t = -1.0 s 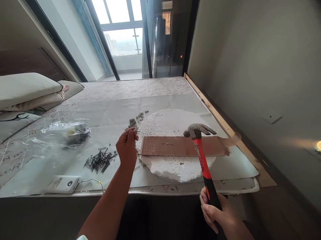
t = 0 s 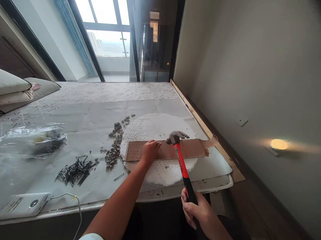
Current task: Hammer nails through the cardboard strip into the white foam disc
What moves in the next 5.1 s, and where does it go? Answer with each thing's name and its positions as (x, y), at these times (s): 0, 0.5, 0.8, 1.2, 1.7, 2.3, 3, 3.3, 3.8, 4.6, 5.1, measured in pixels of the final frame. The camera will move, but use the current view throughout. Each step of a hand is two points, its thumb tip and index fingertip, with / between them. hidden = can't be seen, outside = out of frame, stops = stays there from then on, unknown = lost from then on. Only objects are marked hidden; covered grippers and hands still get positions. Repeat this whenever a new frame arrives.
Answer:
claw hammer with red and black handle: (186, 178) (181, 178) (174, 178) (175, 177) (183, 173) (178, 176) (172, 178) (173, 177) (167, 178) (185, 173) (189, 173)
left hand: (161, 144)/(161, 148) (160, 146)/(160, 150) (160, 147)/(160, 151) (160, 147)/(160, 151) (160, 147)/(160, 151) (161, 149)/(160, 153) (148, 144)/(151, 143) (141, 143)/(144, 140) (122, 145)/(124, 142) (126, 159)/(125, 156) (114, 163)/(120, 157)
right hand: (183, 202)/(186, 201) (180, 203)/(184, 203) (175, 203)/(180, 201) (175, 202)/(179, 199) (175, 201)/(180, 198) (175, 204)/(178, 202) (176, 204)/(176, 200) (176, 202)/(175, 199) (170, 202)/(169, 197) (182, 191)/(183, 186) (187, 192)/(187, 188)

